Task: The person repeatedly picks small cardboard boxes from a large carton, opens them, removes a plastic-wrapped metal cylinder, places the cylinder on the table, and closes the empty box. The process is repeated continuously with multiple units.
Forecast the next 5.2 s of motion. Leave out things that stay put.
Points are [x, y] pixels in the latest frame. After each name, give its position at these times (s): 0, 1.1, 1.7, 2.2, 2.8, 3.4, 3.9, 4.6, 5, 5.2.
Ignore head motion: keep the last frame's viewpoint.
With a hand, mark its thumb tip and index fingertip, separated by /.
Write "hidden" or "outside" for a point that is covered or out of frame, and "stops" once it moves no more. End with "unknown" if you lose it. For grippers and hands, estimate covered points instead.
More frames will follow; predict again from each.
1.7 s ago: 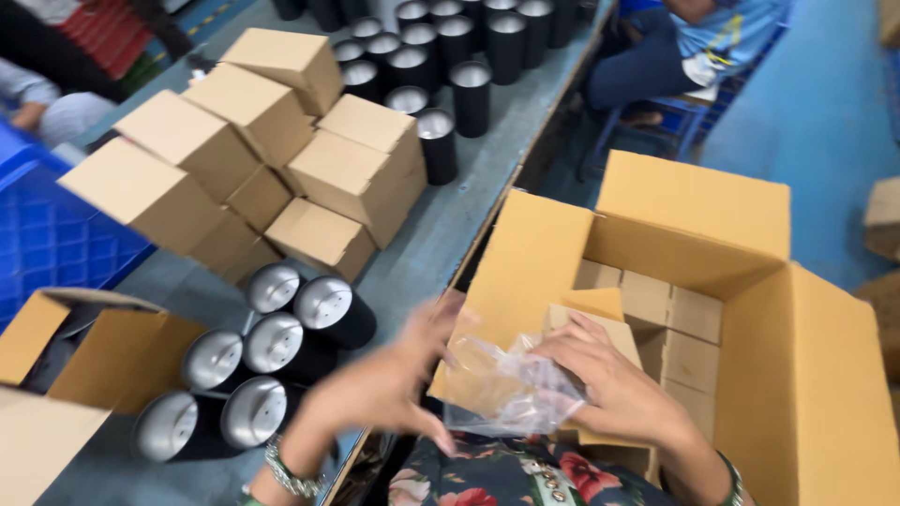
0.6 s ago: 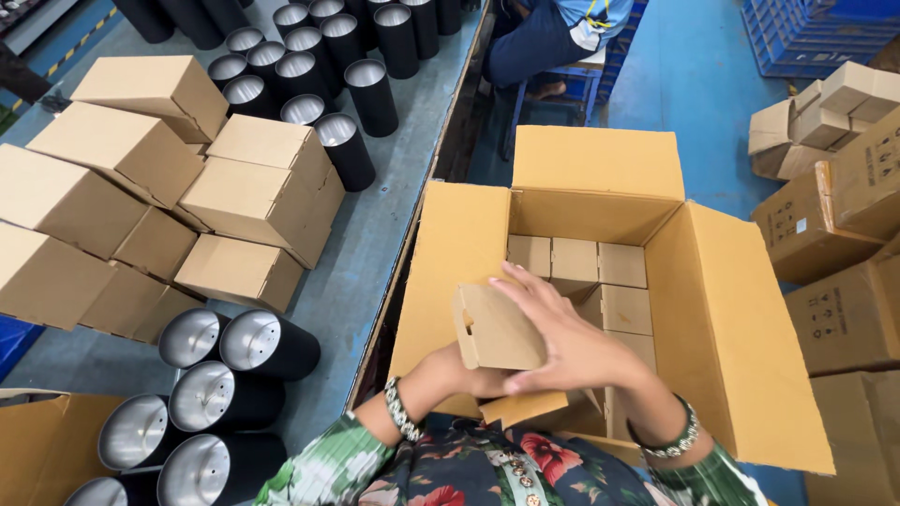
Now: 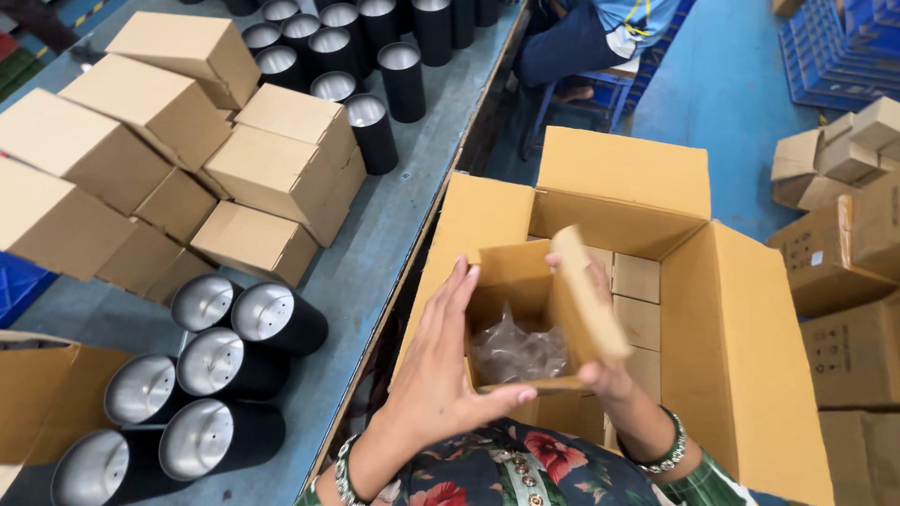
small cardboard box: [532, 320] [504, 377] [516, 386] [517, 378] [294, 262] [237, 219] stops
left hand: [521, 391]/[464, 270] [471, 376]/[470, 341] [488, 377]/[483, 377] [496, 377]/[492, 359] [381, 426]/[376, 403] [274, 446]/[310, 429] outside [507, 417]/[512, 408] [509, 414]/[519, 412] [511, 406]/[521, 405]
right hand: [584, 374]/[579, 258] [515, 435]/[500, 370] [497, 444]/[454, 337] [506, 455]/[453, 346] [308, 268]/[308, 209] [344, 270]/[346, 229] [597, 355]/[602, 339] [567, 286]/[576, 242] [565, 297]/[574, 236] [565, 301]/[570, 245]

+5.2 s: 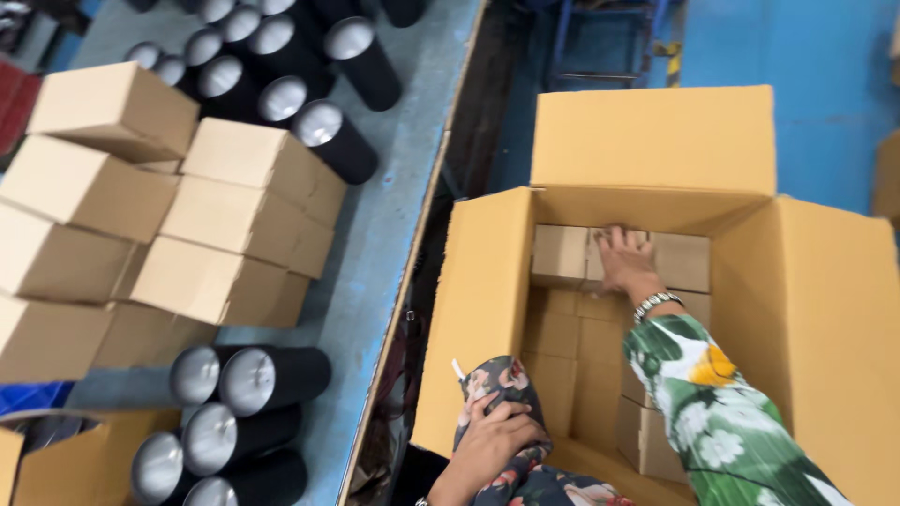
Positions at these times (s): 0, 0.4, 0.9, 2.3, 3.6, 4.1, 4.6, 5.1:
small cardboard box: [616, 260] [616, 255] [608, 284] [475, 391] [465, 399] [476, 401] [474, 364] [460, 354]
black metal cylinder: hidden hidden hidden hidden [443, 423] [451, 440] [459, 383] [441, 365]
clear plastic bag: hidden hidden hidden hidden [442, 371] [469, 380] [471, 334] [453, 322]
left hand: [527, 444]/[539, 440] [533, 440]/[545, 434] [539, 443]/[550, 436] [449, 354]/[456, 325] [482, 442]/[471, 447] [469, 365]/[479, 326] [467, 293]/[479, 279] [466, 361]/[472, 349]
right hand: [591, 299]/[594, 229] [576, 290]/[587, 225] [602, 301]/[576, 245] [477, 439]/[463, 367] [572, 408]/[633, 344] [582, 421]/[643, 340] [501, 397]/[510, 341] [479, 404]/[484, 325]

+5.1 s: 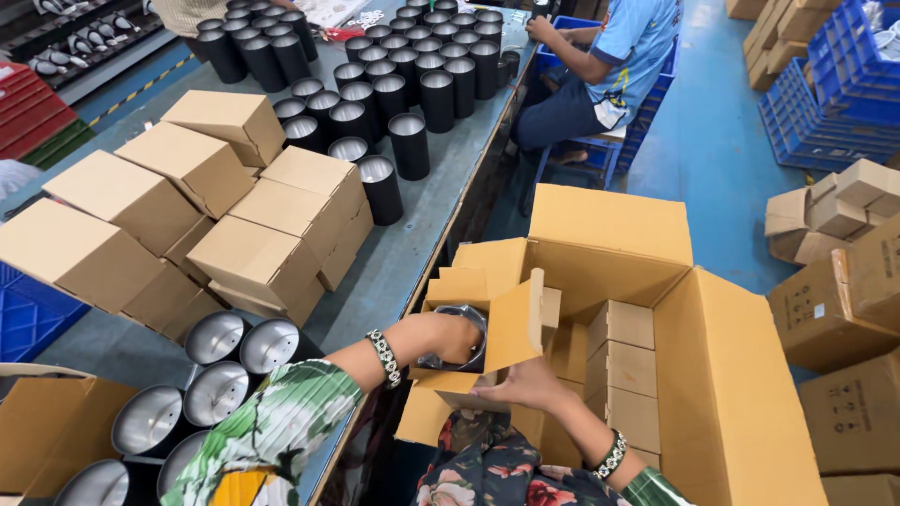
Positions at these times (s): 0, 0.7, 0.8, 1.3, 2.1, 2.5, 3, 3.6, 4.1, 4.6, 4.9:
small cardboard box: [467, 344] [477, 345] [478, 348] [485, 359] [494, 355] [508, 353] [508, 350] [508, 356] [489, 380] [504, 382] [501, 375]
black metal cylinder: [458, 337] [467, 343] [467, 343] [473, 349] [453, 326] [367, 310] [294, 409] [220, 456] stops
clear plastic bag: [461, 323] [469, 331] [471, 332] [476, 331] [490, 377] [492, 375] [467, 322] [469, 333] [476, 348] [484, 368] [490, 383]
left hand: [467, 358]/[470, 355] [468, 345]/[470, 346] [466, 360]/[468, 359] [462, 380]/[479, 320] [468, 378]/[458, 370] [361, 373]/[340, 353] [314, 420]/[305, 419] [337, 358]/[294, 312] [492, 399]/[509, 371] [508, 429]/[528, 395] [477, 465]/[484, 349]
right hand: [475, 393]/[487, 327] [478, 400]/[494, 345] [475, 402]/[491, 347] [479, 409]/[494, 367] [509, 388]/[514, 317] [516, 400]/[529, 330] [523, 391]/[534, 322] [523, 407]/[538, 329] [519, 450]/[520, 322] [496, 450]/[519, 317] [525, 401]/[561, 301]

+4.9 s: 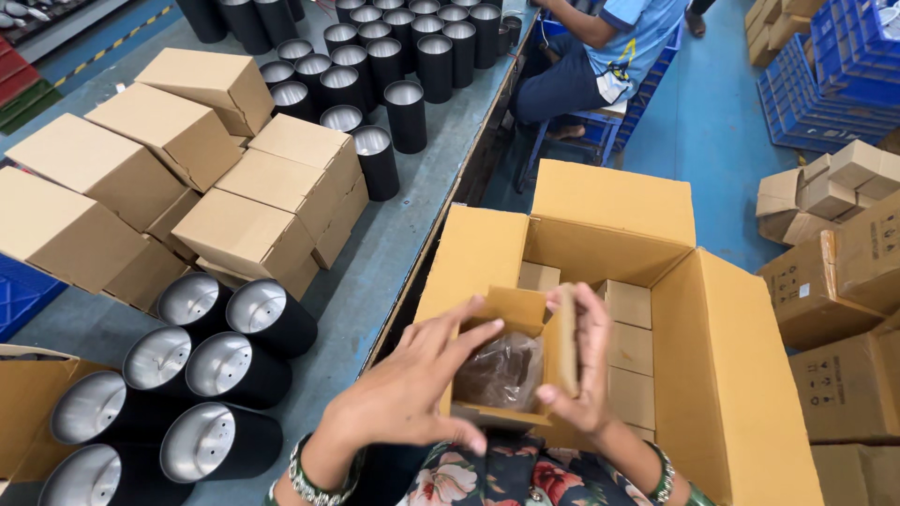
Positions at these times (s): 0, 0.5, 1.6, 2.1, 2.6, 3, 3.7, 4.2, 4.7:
small cardboard box: [513, 363] [518, 375] [488, 379] [490, 380] [489, 382] [491, 377] [285, 213] [210, 201] [210, 201]
clear plastic bag: [502, 371] [528, 379] hidden hidden hidden hidden hidden hidden hidden
left hand: [489, 453]/[495, 335] [504, 390]/[505, 347] [437, 359]/[438, 362] [457, 367]/[455, 360] [462, 371]/[459, 358] [469, 418]/[458, 334] [276, 275]/[318, 202] [319, 253]/[347, 198] [520, 420]/[525, 395]
right hand: [539, 389]/[575, 287] [583, 403]/[585, 312] [465, 429]/[448, 325] [463, 437]/[445, 313] [475, 449]/[448, 326] [488, 430]/[462, 318] [531, 359]/[583, 271] [482, 417]/[490, 387] [490, 391]/[474, 385]

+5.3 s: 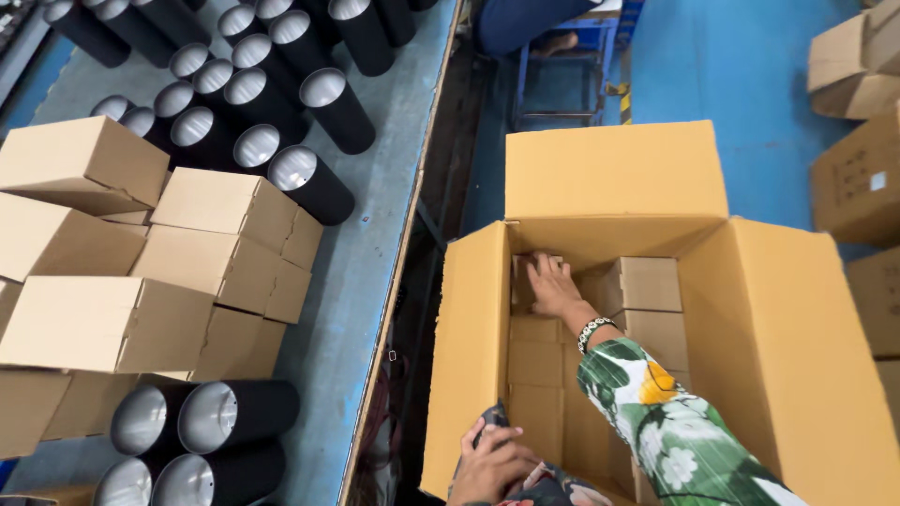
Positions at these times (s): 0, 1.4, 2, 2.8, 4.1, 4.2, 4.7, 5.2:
small cardboard box: [532, 282] [588, 371] [480, 461] [482, 446] [489, 437] [489, 436] [467, 442] [468, 436]
left hand: [534, 493]/[534, 474] [549, 505]/[555, 487] outside [451, 416]/[447, 373] [444, 431]/[446, 393] [443, 430]/[445, 385] [394, 437]/[407, 403] outside/[436, 446]
right hand: [530, 307]/[520, 256] [595, 405]/[588, 334] outside/[462, 418] outside/[463, 430] outside/[457, 442] outside/[458, 448] [555, 461]/[589, 401] [584, 460]/[633, 383]

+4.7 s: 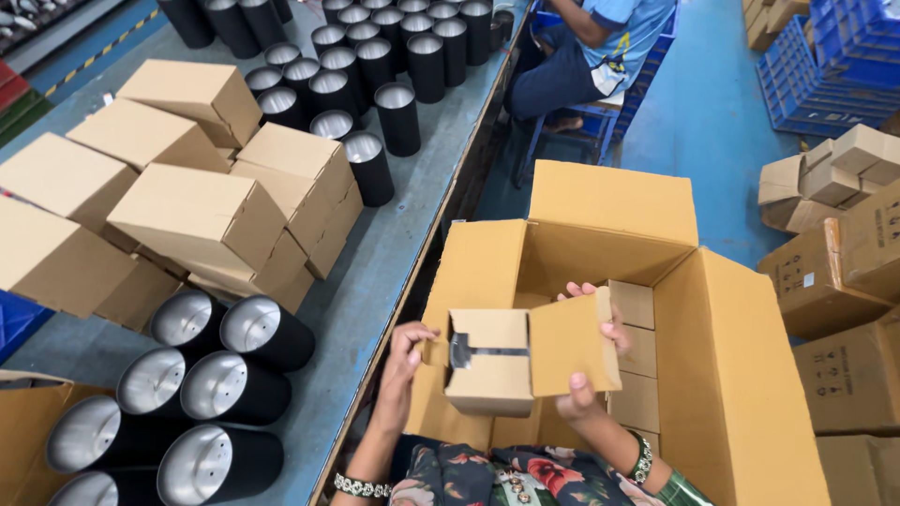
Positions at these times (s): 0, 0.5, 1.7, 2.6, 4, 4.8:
small cardboard box: [491, 360] [489, 359] [517, 367] [487, 355] [480, 358] [474, 360]
black metal cylinder: hidden hidden [513, 361] [487, 350] [478, 356] [470, 351]
clear plastic bag: hidden hidden [513, 358] [497, 343] [466, 360] [471, 345]
left hand: [424, 356]/[435, 337] [495, 403]/[468, 354] [508, 349]/[511, 318] [490, 374]/[491, 369] [473, 349]/[491, 348] [482, 390]/[468, 377]
right hand: [565, 370]/[597, 325] [577, 397]/[621, 343] [517, 409]/[539, 330] [511, 413]/[520, 403] [498, 418]/[509, 398] [490, 429]/[503, 353]

